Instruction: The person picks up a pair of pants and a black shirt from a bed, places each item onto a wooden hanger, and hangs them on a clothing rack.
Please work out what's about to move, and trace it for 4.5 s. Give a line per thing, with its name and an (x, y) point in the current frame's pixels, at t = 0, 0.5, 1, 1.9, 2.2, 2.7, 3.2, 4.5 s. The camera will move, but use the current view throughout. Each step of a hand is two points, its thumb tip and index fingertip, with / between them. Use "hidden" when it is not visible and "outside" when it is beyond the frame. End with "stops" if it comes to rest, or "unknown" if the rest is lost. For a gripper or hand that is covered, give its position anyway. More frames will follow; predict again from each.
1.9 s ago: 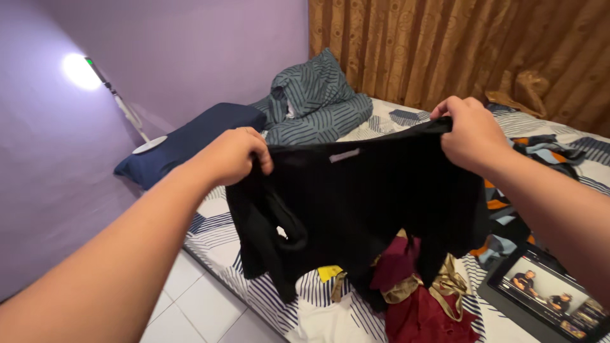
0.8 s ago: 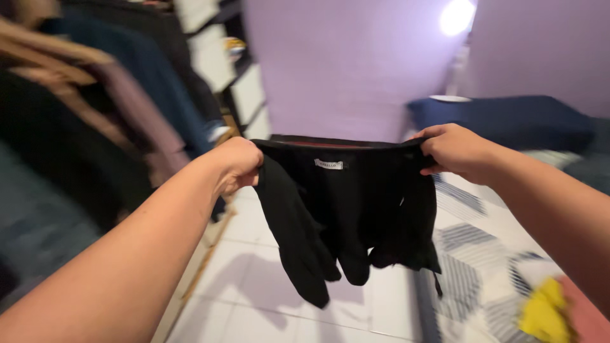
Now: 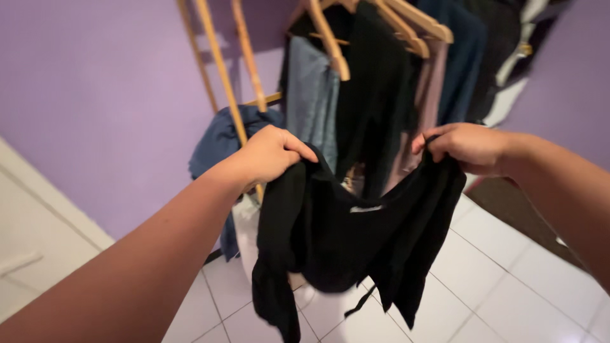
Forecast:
black tie-front shirt: (351, 238) (302, 180) (257, 130) (248, 137) (232, 160) (271, 155) (327, 167) (306, 141)
wooden hanger: (250, 52) (250, 52) (261, 11) (285, 23) (337, 58) (432, 109) (415, 136) (366, 133)
left hand: (297, 158)/(310, 157) (241, 137)/(245, 125) (209, 90)/(213, 82) (221, 71)/(236, 78) (251, 84)/(248, 86) (288, 89)/(306, 84) (338, 112)/(363, 98) (333, 95)/(365, 81)
right hand: (435, 159)/(415, 154) (306, 66)/(309, 82) (263, 50)/(266, 58) (305, 60)/(306, 71) (374, 91)/(379, 106) (495, 153)/(490, 184) (472, 174)/(473, 202) (345, 128)/(348, 111)

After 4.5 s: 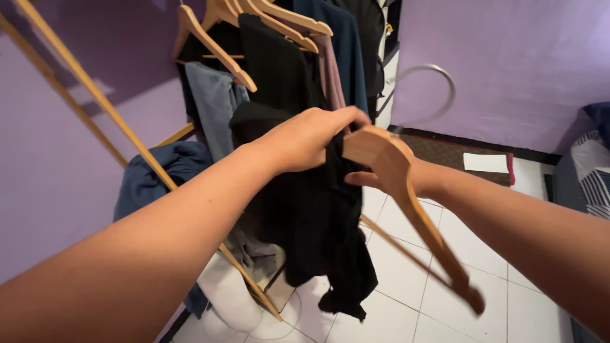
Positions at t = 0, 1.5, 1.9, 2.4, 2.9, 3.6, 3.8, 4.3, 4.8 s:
black tie-front shirt: (315, 214) (425, 184) (412, 205) (389, 193) (368, 172) (398, 218) (411, 212) (429, 191) (366, 198)
wooden hanger: (391, 186) (387, 93) (391, 110) (390, 99) (368, 90) (386, 120) (403, 117) (418, 119) (372, 99)
left hand: (329, 153)/(364, 128) (331, 107)/(347, 88) (352, 130)/(348, 110) (358, 123)/(354, 105) (338, 112)/(336, 86) (350, 134)/(350, 109) (326, 111)/(341, 92) (305, 170)/(333, 153) (346, 132)/(340, 111)
right hand: (348, 179)/(342, 158) (580, 138)/outside (553, 143)/(565, 132) (512, 116)/(514, 108) (502, 107)/(503, 81) (408, 133)/(414, 116) (421, 128)/(427, 111) (437, 126)/(439, 113) (418, 110)/(431, 80)

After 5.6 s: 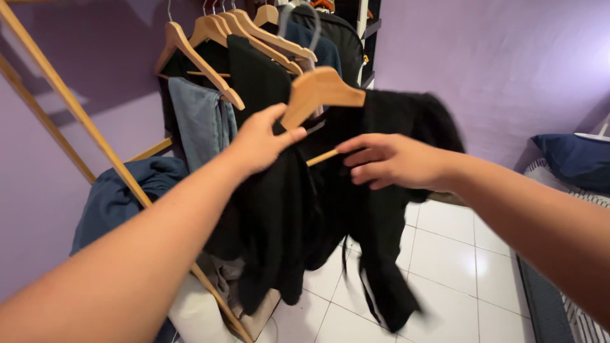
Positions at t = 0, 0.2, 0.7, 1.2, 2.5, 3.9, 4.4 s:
black tie-front shirt: (329, 191) (333, 171) (327, 179) (333, 198) (297, 185) (237, 138) (248, 146)
wooden hanger: (316, 100) (303, 85) (307, 94) (329, 108) (251, 90) (159, 45) (128, 29)
left hand: (305, 134)/(299, 113) (287, 115)/(286, 102) (282, 118)/(282, 102) (300, 129)/(296, 117) (150, 88)/(168, 109) (88, 121)/(102, 134) (54, 132)/(77, 146)
right hand: (365, 168)/(351, 155) (418, 159)/(409, 161) (477, 122)/(474, 122) (391, 134)/(396, 122) (314, 110)/(329, 96) (241, 61)/(245, 35) (198, 139)/(212, 141)

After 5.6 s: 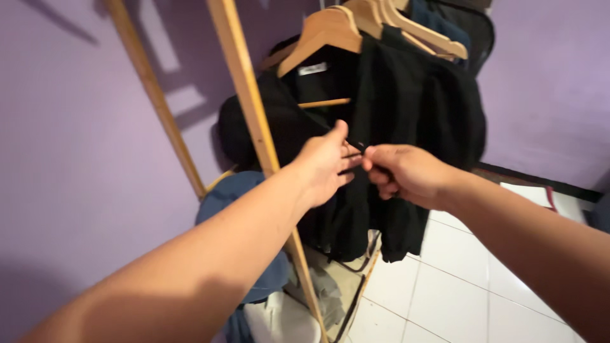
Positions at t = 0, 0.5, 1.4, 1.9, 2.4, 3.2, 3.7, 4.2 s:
black tie-front shirt: (357, 143) (359, 141) (346, 137) (344, 134) (343, 149) (352, 163) (365, 166) (367, 160)
left hand: (340, 126)/(356, 147) (329, 156)/(341, 165) (332, 156)/(341, 163) (325, 141)/(338, 151) (338, 149)/(340, 159) (346, 149)/(349, 157) (368, 143)/(370, 149) (379, 129)/(374, 138)
right hand: (368, 152)/(370, 170) (356, 159)/(362, 170) (395, 147)/(383, 149) (326, 191)/(316, 194) (337, 119)/(337, 116) (367, 166)/(356, 158) (395, 149)/(384, 140) (398, 142)/(392, 136)

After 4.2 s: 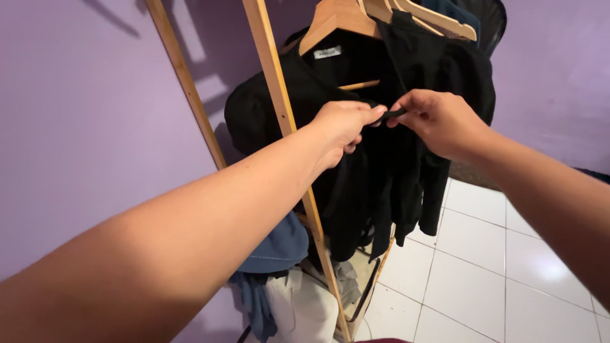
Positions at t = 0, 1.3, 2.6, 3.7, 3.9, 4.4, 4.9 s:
black tie-front shirt: (372, 138) (363, 144) (370, 151) (370, 151) (374, 154) stops
left hand: (382, 108)/(378, 117) (317, 127)/(316, 131) (356, 95)/(356, 85) (357, 102)/(360, 106) (363, 110)/(365, 107) (358, 128)/(357, 121) (351, 132)/(344, 125)
right hand: (401, 120)/(396, 115) (401, 124)/(411, 123) (387, 106)/(378, 95) (369, 116)/(362, 122) (367, 122)/(373, 113) (366, 129)/(374, 124) (367, 131)/(373, 122)

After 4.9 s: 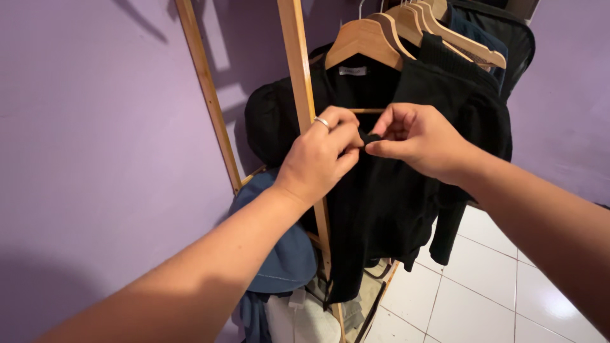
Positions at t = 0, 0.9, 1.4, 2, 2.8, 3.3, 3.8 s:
black tie-front shirt: (379, 170) (377, 167) (379, 171) (374, 165) (366, 154) (360, 156) (371, 170)
wooden hanger: (362, 51) (362, 51) (362, 51) (362, 51) (362, 51) (339, 53) (375, 55)
left hand: (355, 149)/(348, 142) (365, 129)/(368, 136) (366, 143)/(370, 147) (330, 131)/(335, 132) (339, 151)/(324, 148) (347, 166)/(345, 176) (341, 165)/(341, 180)
right hand: (371, 148)/(376, 139) (384, 139)/(397, 137) (380, 150)/(392, 148) (400, 129)/(398, 132) (401, 140)/(400, 141) (417, 115)/(440, 84) (400, 118)/(424, 126)

